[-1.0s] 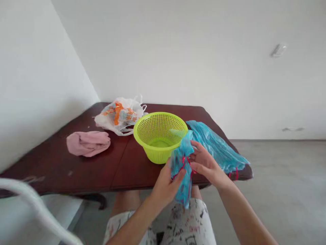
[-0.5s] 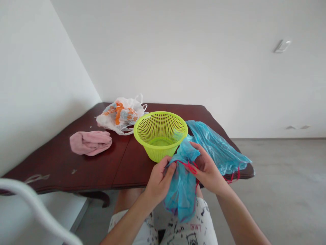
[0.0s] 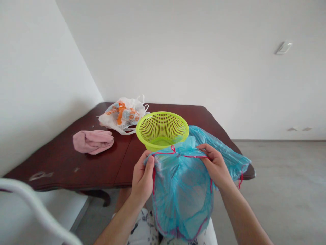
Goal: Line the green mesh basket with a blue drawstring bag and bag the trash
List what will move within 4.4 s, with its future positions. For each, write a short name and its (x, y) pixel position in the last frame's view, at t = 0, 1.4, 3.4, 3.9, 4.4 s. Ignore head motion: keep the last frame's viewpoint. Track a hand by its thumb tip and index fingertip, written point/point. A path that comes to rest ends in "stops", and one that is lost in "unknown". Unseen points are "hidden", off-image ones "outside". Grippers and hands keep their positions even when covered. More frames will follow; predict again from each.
blue drawstring bag: (182, 191) hidden (160, 206) (182, 166) (162, 78)
right hand: (195, 154)/(195, 151) (196, 172)/(187, 161) (224, 173)/(222, 164) unknown

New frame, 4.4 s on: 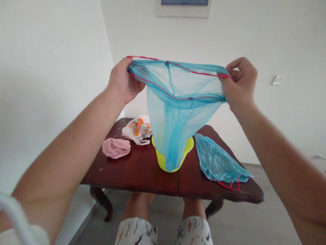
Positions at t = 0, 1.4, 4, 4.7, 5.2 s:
blue drawstring bag: (176, 105) (174, 138) stops
left hand: (139, 58)/(144, 60) (160, 118)/(159, 114) (160, 133)/(158, 133) (156, 148)/(158, 136) (157, 146)/(155, 143)
right hand: (212, 74)/(224, 73) (195, 126)/(196, 127) (188, 140)/(189, 141) (193, 148)/(192, 144) (193, 149)/(193, 149)

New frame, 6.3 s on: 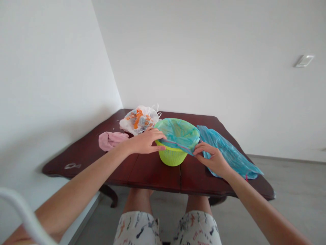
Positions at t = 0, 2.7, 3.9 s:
white plastic bag with orange lettering: (131, 122) (131, 122) (134, 112)
left hand: (166, 149)/(167, 144) (127, 139)/(119, 129) (127, 115)/(124, 112)
right hand: (194, 153)/(194, 156) (203, 172)/(201, 169) (196, 176)/(194, 172)

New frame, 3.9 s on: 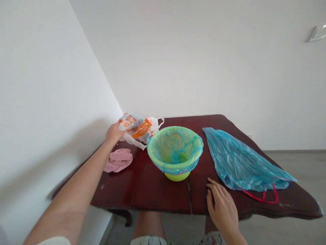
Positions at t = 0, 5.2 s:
right hand: (208, 191)/(205, 186) (194, 228)/(185, 236)

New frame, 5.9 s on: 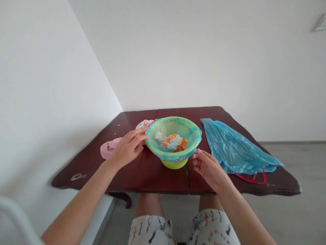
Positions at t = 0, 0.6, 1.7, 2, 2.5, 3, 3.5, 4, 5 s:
blue drawstring bag: (173, 139) (174, 138) (175, 138) (175, 138) (176, 138) (178, 137) (178, 136) (178, 135) (177, 132)
left hand: (141, 141)/(149, 138) (151, 153)/(154, 156) (149, 147)/(152, 148) (152, 156)/(157, 155) (155, 153)/(156, 154) (149, 132)/(151, 130) (161, 123)/(158, 121) (159, 118)/(155, 117) (156, 103)/(152, 104)
right hand: (197, 150)/(195, 153) (197, 149)/(200, 153) (200, 148)/(201, 154) (201, 150)/(202, 156) (202, 148)/(206, 155) (210, 143)/(210, 148) (197, 139)/(202, 139) (203, 127)/(206, 129) (198, 111)/(203, 113)

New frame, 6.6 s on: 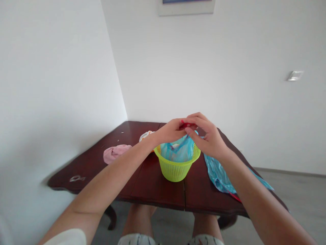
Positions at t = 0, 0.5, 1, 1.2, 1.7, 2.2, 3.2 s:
left hand: (195, 132)/(194, 130) (191, 120)/(186, 130) (180, 115)/(184, 119) (182, 118)/(183, 125) (182, 124)/(191, 121) (171, 135)/(179, 143) (178, 147)/(177, 143)
right hand: (187, 128)/(181, 124) (188, 123)/(190, 124) (185, 131)/(187, 133) (184, 136)/(183, 134) (181, 123)/(181, 134) (196, 121)/(199, 126) (186, 137)/(186, 134)

